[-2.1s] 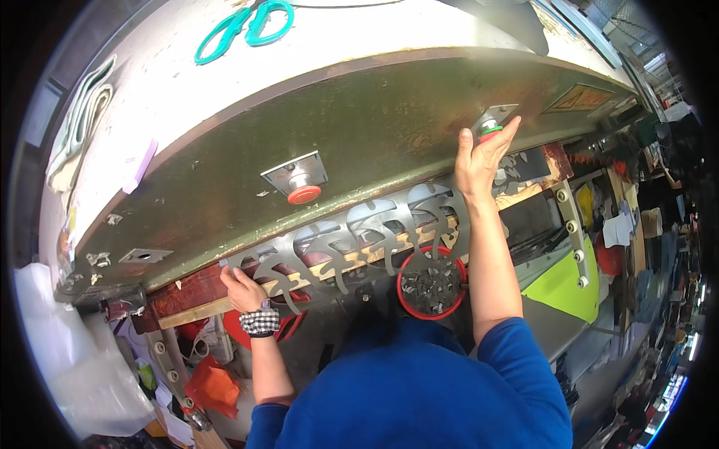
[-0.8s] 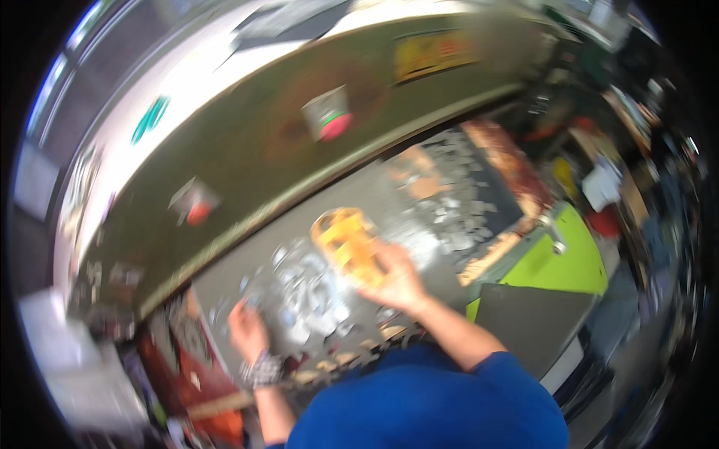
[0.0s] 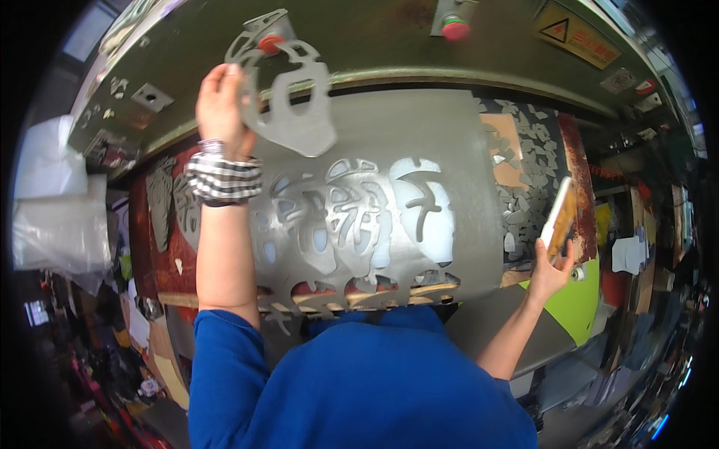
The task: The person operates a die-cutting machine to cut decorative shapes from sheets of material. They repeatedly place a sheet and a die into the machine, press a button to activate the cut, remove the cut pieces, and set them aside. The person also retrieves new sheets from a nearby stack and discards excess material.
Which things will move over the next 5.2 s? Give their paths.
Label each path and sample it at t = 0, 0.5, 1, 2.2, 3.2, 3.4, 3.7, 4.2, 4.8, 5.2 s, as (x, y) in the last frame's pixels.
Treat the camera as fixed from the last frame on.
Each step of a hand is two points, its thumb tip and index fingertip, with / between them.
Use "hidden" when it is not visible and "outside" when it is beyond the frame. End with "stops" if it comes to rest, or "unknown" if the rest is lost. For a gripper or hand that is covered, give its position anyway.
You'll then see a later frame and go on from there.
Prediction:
yellow sole-shaped cutting die: (559, 217) (547, 235) (545, 249) stops
large grey sheet with cut-out holes: (376, 185) (376, 185) (376, 185) (296, 195) (309, 196) (318, 185) (327, 187) (317, 190) (299, 194) (299, 194)
bunch of grey perforated cut pieces: (286, 95) (346, 218) (282, 85) (204, 99) (245, 243) (210, 236) (170, 182) (111, 159) (109, 189) (119, 198)
left hand: (233, 71)/(235, 70) (341, 268)/(360, 242) (219, 66)/(249, 60) (152, 93)/(167, 86) (272, 308)/(279, 284) (217, 239)/(226, 233) (139, 162)/(162, 159) (75, 162)/(91, 150) (94, 178)/(101, 166) (109, 184)/(111, 168)
right hand: (539, 242)/(567, 239) (525, 244)/(548, 234) (359, 285)/(361, 261) (358, 296)/(363, 282) (299, 292)/(308, 294) (310, 301)/(319, 304) (310, 297)/(322, 297) (322, 313)/(334, 315) (291, 283)/(286, 276) (182, 245)/(186, 243)

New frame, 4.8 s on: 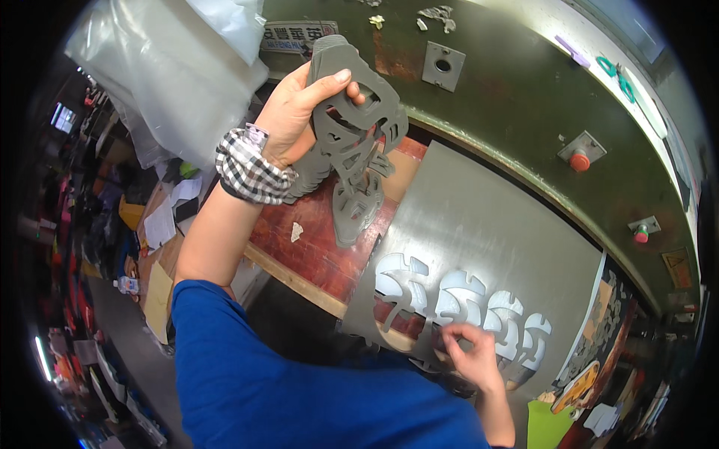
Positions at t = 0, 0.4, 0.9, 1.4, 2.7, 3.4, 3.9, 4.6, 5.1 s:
yellow sole-shaped cutting die: (576, 387) (576, 387) (576, 387) (576, 387) (579, 380) (584, 388) (574, 303) (490, 185) (490, 185)
large grey sheet with cut-out holes: (477, 264) (477, 264) (477, 264) (477, 264) (504, 270) (510, 277) (496, 265) (520, 243) (516, 236)
red sliding press table with wooden edge: (438, 258) (438, 258) (438, 258) (438, 258) (438, 258) (438, 258) (438, 258) (456, 255) (462, 262)
bunch of grey perforated cut pieces: (354, 107) (379, 137) (369, 142) (369, 153) (352, 174) stops
left hand: (346, 72)/(355, 68) (390, 113)/(392, 93) (352, 106)/(368, 104) (369, 150)/(376, 126) (436, 231)/(437, 202) (435, 253)/(440, 227) (421, 250)/(423, 224) (413, 206)/(413, 188) (421, 193)/(410, 203)
right hand: (445, 337)/(445, 329) (379, 243)/(394, 248) (381, 272)/(392, 246) (483, 322)/(488, 313) (562, 384)/(575, 387) (579, 408)/(582, 381) (555, 344)/(573, 319) (601, 241)/(618, 251) (620, 241)/(644, 263)

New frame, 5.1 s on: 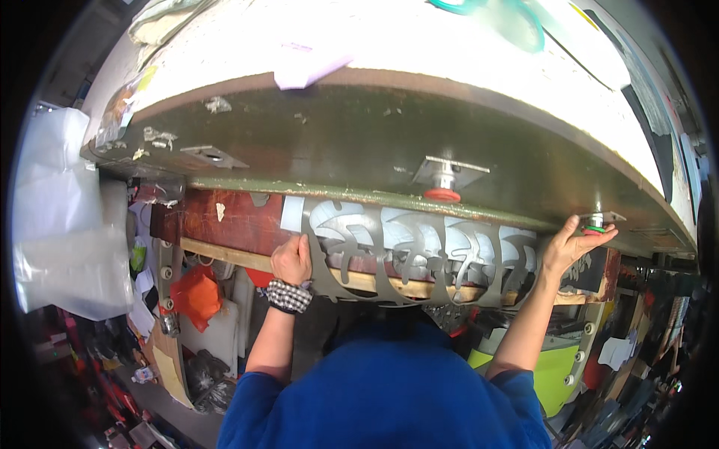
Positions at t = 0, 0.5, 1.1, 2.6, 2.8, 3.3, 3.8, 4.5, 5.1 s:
yellow sole-shaped cutting die: (356, 222) (356, 222) (330, 284) (391, 264) (412, 242) (412, 242) (412, 242) (398, 291) (475, 310)
large grey sheet with cut-out holes: (427, 241) (433, 241) (432, 275) (432, 275) (432, 275) (421, 241) (423, 236) (427, 296) (427, 296)
red sliding press table with wooden edge: (399, 256) (389, 243) (382, 278) (382, 278) (391, 266) (395, 258) (401, 245) (399, 268) (399, 268)
left hand: (305, 235)/(301, 247) (298, 273)/(298, 279) (313, 297)/(311, 286) (313, 252)/(308, 237) (289, 251)/(284, 242) (295, 236)/(293, 248) (288, 245)/(290, 252) (328, 292)/(324, 283) (366, 272)/(356, 273)
right hand: (572, 215)/(611, 233) (553, 288)/(554, 289) (338, 307)/(353, 270) (399, 284)/(426, 244) (496, 251)/(540, 232) (571, 218)/(608, 233) (552, 279)/(550, 280) (395, 312)/(430, 279) (480, 330)/(493, 304)

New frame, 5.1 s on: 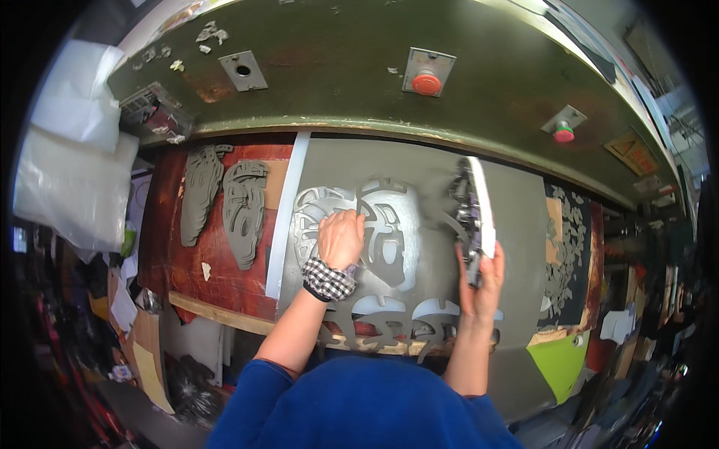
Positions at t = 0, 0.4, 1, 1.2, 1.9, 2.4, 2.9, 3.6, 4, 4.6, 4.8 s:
yellow sole-shaped cutting die: (475, 219) (541, 314) (473, 229) (450, 208) hidden hidden (442, 167) (443, 208) (461, 209) (517, 227) (489, 209)
large grey sheet with cut-out holes: (427, 241) (427, 241) (427, 241) (427, 241) (407, 196) (452, 202) (443, 206) (433, 230) stops
red sliding press table with wooden edge: (388, 241) (388, 241) (388, 241) (388, 241) (390, 220) (418, 196) (428, 217) (418, 233) stops
left hand: (361, 213)/(351, 219) (398, 191)/(389, 163) (412, 306)/(420, 300) (288, 255)/(286, 242) (277, 177)/(277, 181) (272, 168)/(267, 170) (273, 207)/(272, 204) (322, 240)/(321, 228) (444, 203)/(436, 211) (392, 207)/(390, 212) (316, 220)/(314, 216)
right hand: (485, 258)/(491, 236) (546, 344)/(535, 319) (453, 279)/(486, 252) (431, 258)/(464, 223) (522, 127)/(573, 146) (475, 181)/(493, 162) (521, 219)/(536, 211) (434, 246)/(466, 222) (478, 250)/(490, 224) (502, 264)/(534, 245) (472, 247)/(515, 221)

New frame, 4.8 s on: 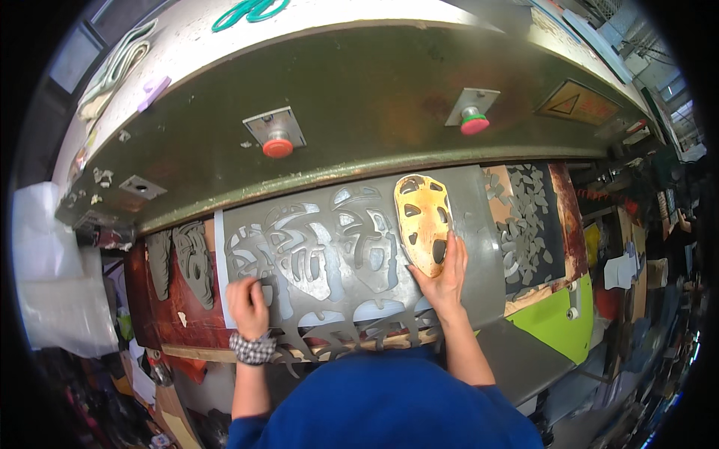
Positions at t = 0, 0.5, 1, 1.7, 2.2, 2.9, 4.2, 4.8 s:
yellow sole-shaped cutting die: (424, 223) (416, 198) (416, 198) (416, 198) (434, 241) (545, 277) (537, 294) (537, 294)
large grey sheet with cut-out holes: (359, 258) (344, 245) (370, 212) (365, 252) stops
red sliding press table with wooden edge: (354, 264) (343, 267) (363, 231) (354, 252) stops
bunch of grey perforated cut pieces: hidden hidden hidden hidden hidden (300, 141) (373, 297) (229, 104)
left hand: (256, 285)/(253, 283) (227, 258)/(232, 269) (226, 232)/(227, 229) (306, 205)/(300, 204) (388, 227)/(388, 236) (301, 179)/(310, 182) (366, 336)/(391, 322) (135, 124)/(162, 110)
right hand: (414, 266)/(451, 232) (456, 125)/(513, 121) (469, 202)/(488, 199) (414, 230)/(442, 200) (412, 273)/(445, 240) (519, 289)/(534, 292) (408, 325)/(413, 300) (380, 342)/(385, 333)

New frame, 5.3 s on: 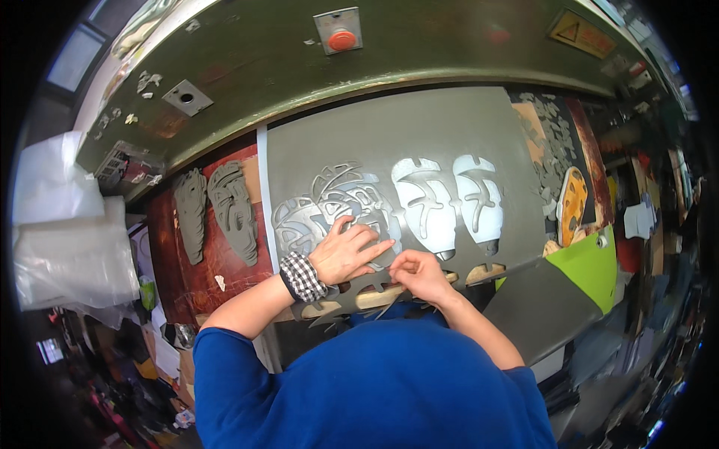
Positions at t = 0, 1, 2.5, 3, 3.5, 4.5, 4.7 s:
yellow sole-shaped cutting die: (572, 207) (572, 207) (572, 207) (567, 204) (587, 210) (319, 170) (316, 153)
large grey sheet with cut-out holes: (393, 185) (393, 185) (393, 185) (402, 186) (401, 188) (384, 168) (384, 168)
bunch of grey perforated cut pieces: (354, 208) (301, 230) (232, 199) stops
left hand: (369, 266)/(389, 242) (325, 289)/(338, 266) (284, 241)/(281, 221) (301, 231)/(287, 204) (309, 240)/(292, 214) (303, 222)/(283, 198) (281, 200)/(274, 182)
right hand: (392, 270)/(392, 269) (349, 284)/(346, 282) (450, 226)/(447, 221) (548, 229)/(570, 219) (594, 235)/(578, 216) (327, 227)/(328, 172) (363, 155)/(389, 116)

